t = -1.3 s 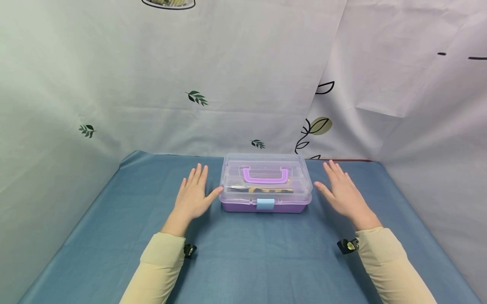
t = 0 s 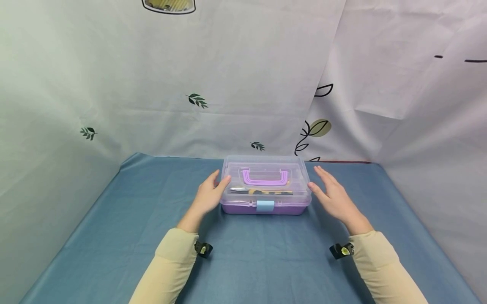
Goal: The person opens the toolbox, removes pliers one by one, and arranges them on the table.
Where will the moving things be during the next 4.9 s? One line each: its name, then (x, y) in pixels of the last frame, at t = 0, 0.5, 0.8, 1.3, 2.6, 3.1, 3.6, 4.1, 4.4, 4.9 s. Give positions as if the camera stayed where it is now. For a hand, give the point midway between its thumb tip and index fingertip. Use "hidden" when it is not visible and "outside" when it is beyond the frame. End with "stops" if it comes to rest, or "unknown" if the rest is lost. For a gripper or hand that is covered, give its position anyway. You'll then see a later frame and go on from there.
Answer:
right hand: (310, 176) (305, 180) (304, 183) (290, 198) (270, 209) stops

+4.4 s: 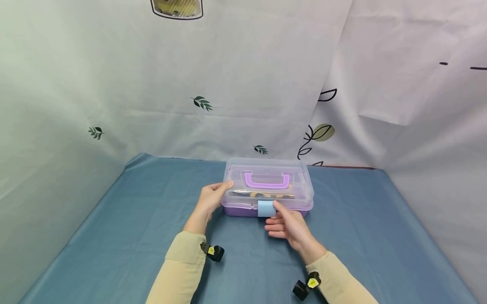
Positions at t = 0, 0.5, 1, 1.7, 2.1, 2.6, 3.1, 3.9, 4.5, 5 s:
left hand: (224, 184) (224, 184) (224, 184) (224, 184) (224, 184) (222, 183) (228, 189) (226, 197) stops
right hand: (270, 212) (269, 213) (270, 217) (268, 226) (264, 227) (270, 217) (307, 190) (300, 200) stops

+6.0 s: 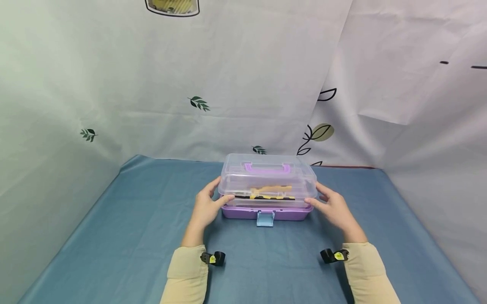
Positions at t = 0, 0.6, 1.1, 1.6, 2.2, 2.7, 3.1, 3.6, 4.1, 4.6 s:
left hand: (223, 186) (221, 182) (222, 179) (221, 176) (222, 171) (222, 168) (222, 164) (222, 159) (222, 156) (221, 155)
right hand: (307, 190) (308, 183) (310, 180) (310, 177) (310, 172) (310, 169) (310, 165) (310, 162) (309, 158) (309, 154)

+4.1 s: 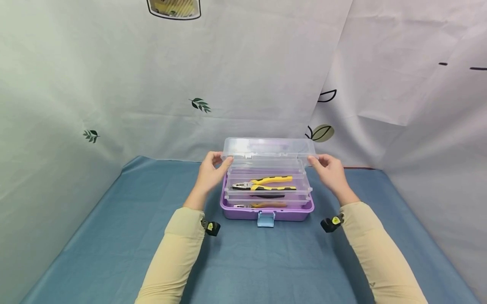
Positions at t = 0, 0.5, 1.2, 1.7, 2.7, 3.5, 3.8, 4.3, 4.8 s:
left hand: (224, 157) (222, 156) (222, 162) (220, 163) (220, 172) unknown
right hand: (310, 159) (309, 154) (313, 159) (312, 162) (317, 169) (314, 163) (314, 160) unknown

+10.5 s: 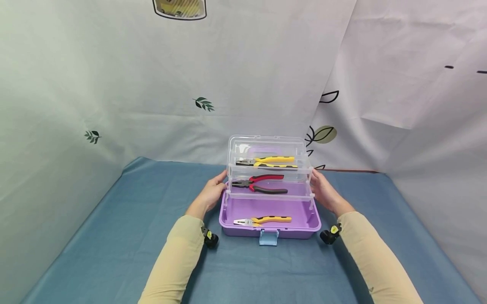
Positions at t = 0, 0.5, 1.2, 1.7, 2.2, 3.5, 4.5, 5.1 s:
left hand: (223, 179) (222, 180) (221, 192) (223, 203) stops

